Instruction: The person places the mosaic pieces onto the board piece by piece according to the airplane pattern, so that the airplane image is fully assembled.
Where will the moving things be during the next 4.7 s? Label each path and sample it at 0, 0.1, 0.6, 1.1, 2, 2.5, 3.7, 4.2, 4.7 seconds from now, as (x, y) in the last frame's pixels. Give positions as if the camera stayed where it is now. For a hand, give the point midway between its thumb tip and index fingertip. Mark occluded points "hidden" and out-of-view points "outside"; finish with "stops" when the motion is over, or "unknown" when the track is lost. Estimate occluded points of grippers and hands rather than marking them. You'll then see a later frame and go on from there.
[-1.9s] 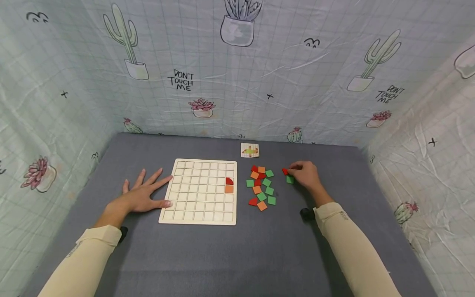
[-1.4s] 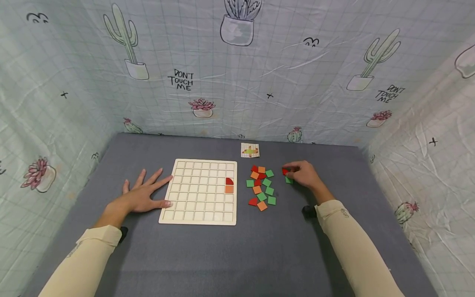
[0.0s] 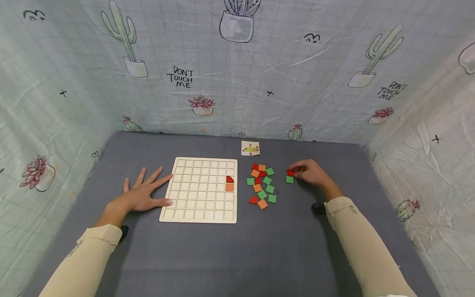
red quarter-circle tile: (290, 172) (290, 172) (292, 173) (292, 174) (276, 176) (269, 178) (248, 189) (241, 192) (236, 193)
right hand: (291, 173) (291, 174) (289, 176) (289, 177) (271, 179) (264, 183) (243, 194) (236, 196) (231, 198)

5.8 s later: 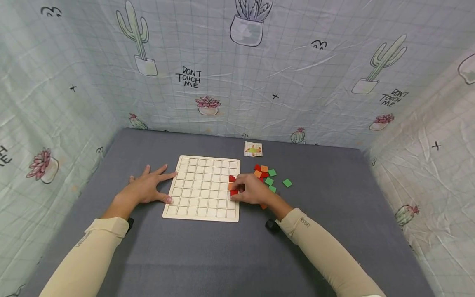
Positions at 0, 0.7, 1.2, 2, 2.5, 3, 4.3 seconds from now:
right hand: (229, 197) (227, 197) (227, 197) (227, 198) (226, 197) (230, 195) (265, 184)

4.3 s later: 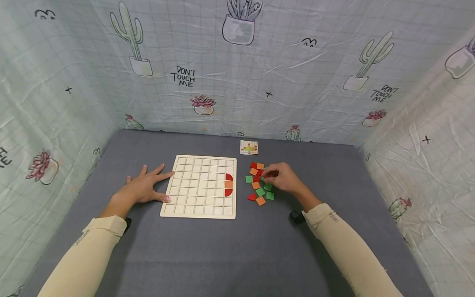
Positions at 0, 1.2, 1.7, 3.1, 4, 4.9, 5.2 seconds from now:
right hand: (261, 180) (265, 171) (264, 167) (261, 164) (259, 169) (257, 173) (255, 175)

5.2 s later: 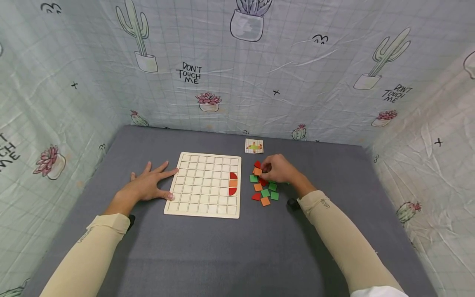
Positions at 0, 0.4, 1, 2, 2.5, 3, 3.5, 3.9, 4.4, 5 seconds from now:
orange square tile: (258, 172) (255, 174) (248, 177) (238, 183) (235, 184) (230, 184) (228, 184) stops
right hand: (259, 174) (256, 177) (249, 180) (239, 186) (235, 187) (231, 187) (228, 186) stops

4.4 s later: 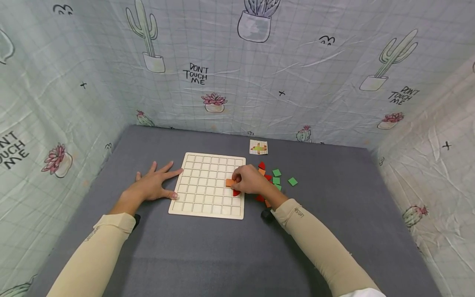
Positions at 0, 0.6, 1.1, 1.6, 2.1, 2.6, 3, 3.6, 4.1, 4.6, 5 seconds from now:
right hand: (230, 186) (230, 185) (229, 185) (228, 185) (234, 181) (252, 183) (261, 187) (261, 189) (261, 191) stops

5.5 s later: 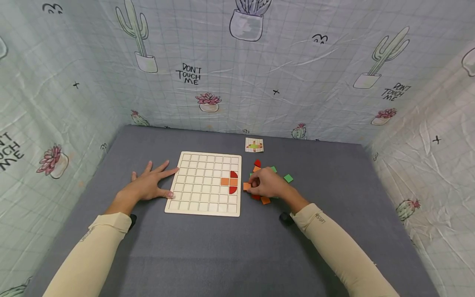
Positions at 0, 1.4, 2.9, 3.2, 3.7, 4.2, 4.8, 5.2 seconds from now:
orange square tile: (247, 186) (234, 190) (226, 191) stops
right hand: (246, 190) (234, 192) (227, 195) stops

